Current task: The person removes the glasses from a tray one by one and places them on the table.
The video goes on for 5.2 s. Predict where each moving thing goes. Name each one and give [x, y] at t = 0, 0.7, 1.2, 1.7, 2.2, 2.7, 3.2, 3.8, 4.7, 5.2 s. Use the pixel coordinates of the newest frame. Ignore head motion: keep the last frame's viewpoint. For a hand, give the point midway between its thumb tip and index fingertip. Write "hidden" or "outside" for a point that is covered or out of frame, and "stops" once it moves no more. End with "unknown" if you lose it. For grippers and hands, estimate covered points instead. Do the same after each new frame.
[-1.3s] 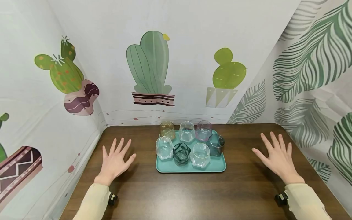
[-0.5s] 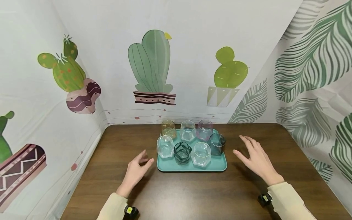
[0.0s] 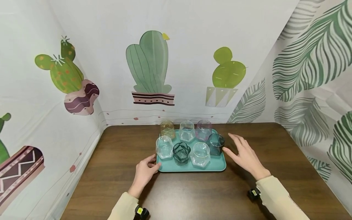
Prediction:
smoky gray glass: [216, 144] [216, 144] [216, 144] [221, 140] [231, 138] [244, 134] [252, 131] [262, 129] [266, 126] [267, 126]
right hand: [227, 142] [220, 141] [217, 142] [224, 139] [236, 136] [249, 132] [256, 130] [268, 125] [274, 123] [276, 125]

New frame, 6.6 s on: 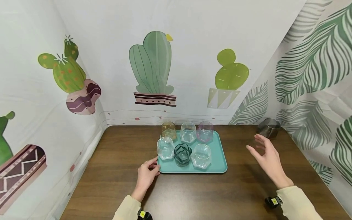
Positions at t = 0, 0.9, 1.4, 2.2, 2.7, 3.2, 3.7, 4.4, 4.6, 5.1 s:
clear faceted glass: [201, 156] [201, 156] [201, 156] [201, 156] [202, 156] [202, 156] [205, 156] [223, 150] [230, 148] [241, 141]
right hand: [254, 142] [231, 150] [219, 153] [209, 153] [205, 153] [203, 153] [206, 154] [226, 148] [233, 145] [244, 139]

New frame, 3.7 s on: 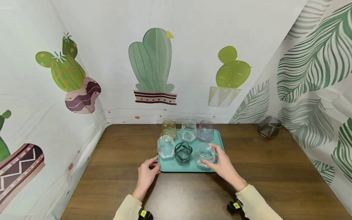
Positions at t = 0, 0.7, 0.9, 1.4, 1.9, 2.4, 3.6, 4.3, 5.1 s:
clear faceted glass: [205, 155] [224, 149] [231, 146] [242, 140] [247, 136] [252, 130] stops
right hand: [207, 153] [227, 147] [234, 144] [245, 138] [251, 133] [256, 127] [258, 126] [260, 126] [256, 133]

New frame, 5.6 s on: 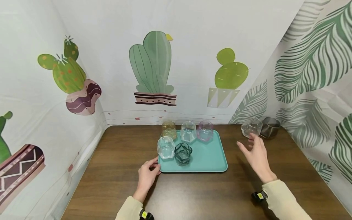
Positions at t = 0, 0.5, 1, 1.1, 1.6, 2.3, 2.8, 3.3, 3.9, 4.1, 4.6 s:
dark green patterned glass: [183, 153] [183, 153] [183, 153] [183, 153] [183, 153] [183, 153] [184, 154] [186, 154] [193, 158] [197, 158] [212, 155]
right hand: [246, 138] [232, 144] [214, 149] [211, 150] [197, 153] [185, 154] [185, 153] [188, 154] [196, 157] [200, 157] [215, 154]

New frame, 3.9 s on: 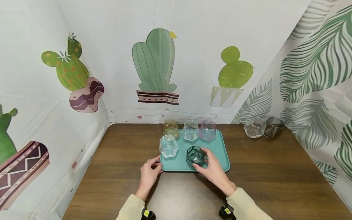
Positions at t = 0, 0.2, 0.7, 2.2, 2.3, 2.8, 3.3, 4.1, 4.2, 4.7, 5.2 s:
dark green patterned glass: [195, 157] [199, 157] [214, 154] [237, 128] stops
right hand: [198, 157] [203, 157] [218, 153] [242, 127] [241, 127] [241, 130] [243, 130] [244, 130] [245, 130] [237, 130] [219, 129]

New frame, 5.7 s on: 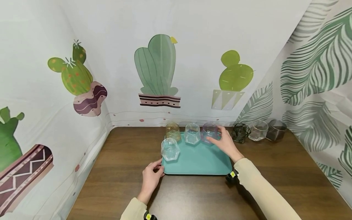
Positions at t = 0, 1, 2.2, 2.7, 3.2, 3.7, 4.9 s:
purple glass: [210, 133] [210, 133] [214, 141] [218, 148] [225, 154] [241, 157] [284, 152]
right hand: [213, 131] [210, 129] [215, 137] [219, 145] [226, 151] [243, 154] [288, 149]

